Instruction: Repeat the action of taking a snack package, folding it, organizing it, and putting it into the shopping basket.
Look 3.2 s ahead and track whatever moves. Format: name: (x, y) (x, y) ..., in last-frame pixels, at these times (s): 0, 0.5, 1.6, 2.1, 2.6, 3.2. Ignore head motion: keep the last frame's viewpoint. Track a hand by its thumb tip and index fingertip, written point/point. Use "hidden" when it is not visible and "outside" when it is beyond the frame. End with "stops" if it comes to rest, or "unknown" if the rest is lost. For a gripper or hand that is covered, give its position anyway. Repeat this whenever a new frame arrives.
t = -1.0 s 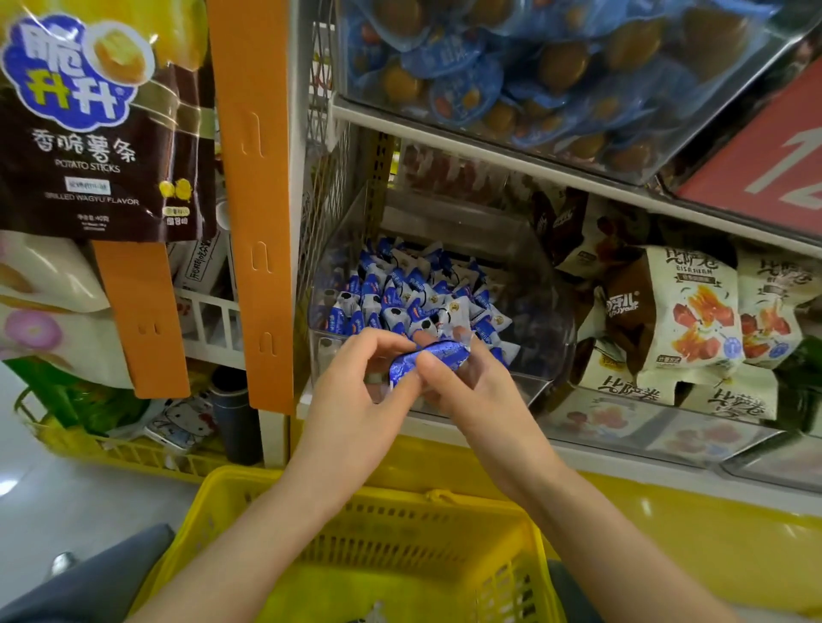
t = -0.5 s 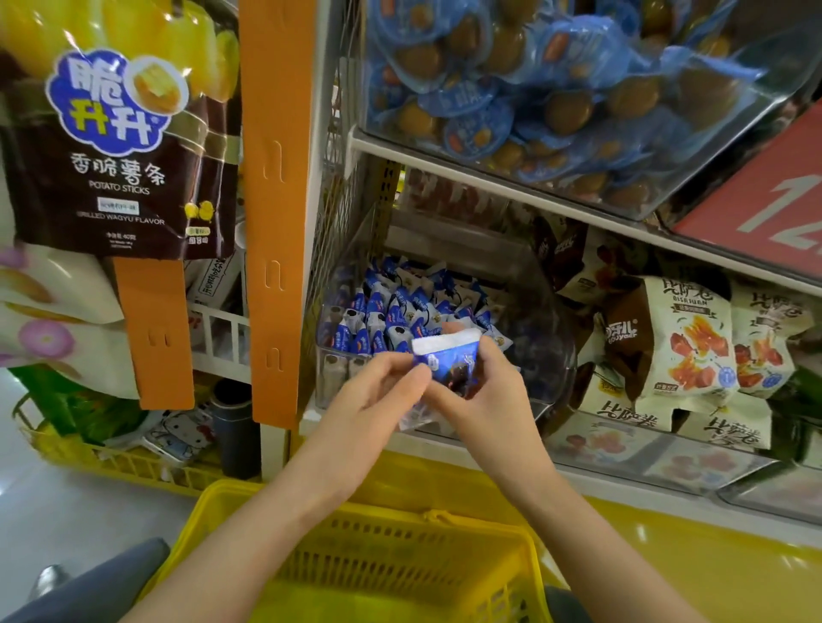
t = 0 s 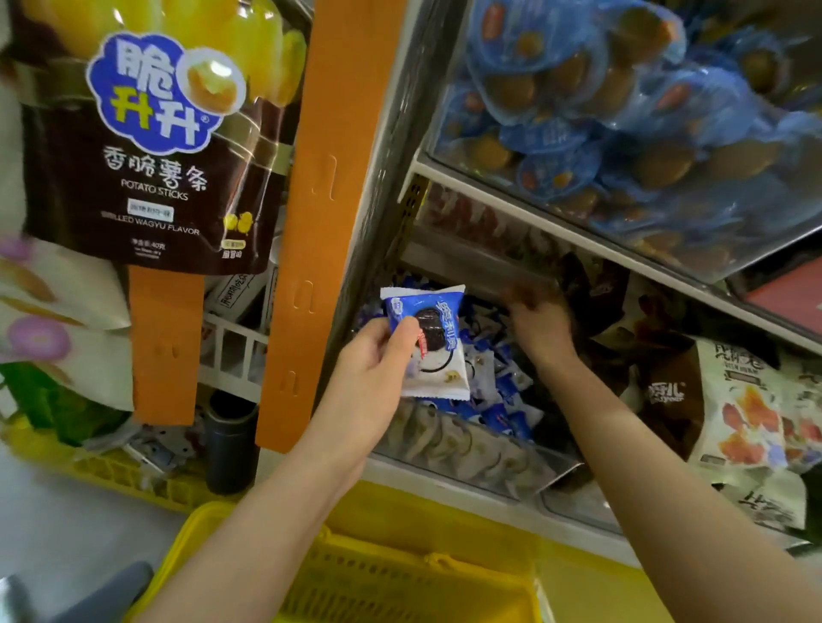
blue and white cookie packet: (428, 342) (431, 314) (422, 361) (531, 294) (505, 291) hidden
blue and white cookie packet: hidden hidden hidden (434, 349) (440, 331) (431, 339)
left hand: (413, 313)/(433, 337) (416, 289)/(434, 305) (394, 324)/(439, 343) (417, 337)/(429, 319) (423, 318)/(438, 306) (414, 329)/(420, 316)
right hand: (506, 287)/(501, 287) (483, 310)/(488, 320) (424, 353)/(417, 340) (539, 284)/(550, 279) (520, 293)/(524, 285) (476, 282)/(461, 295)

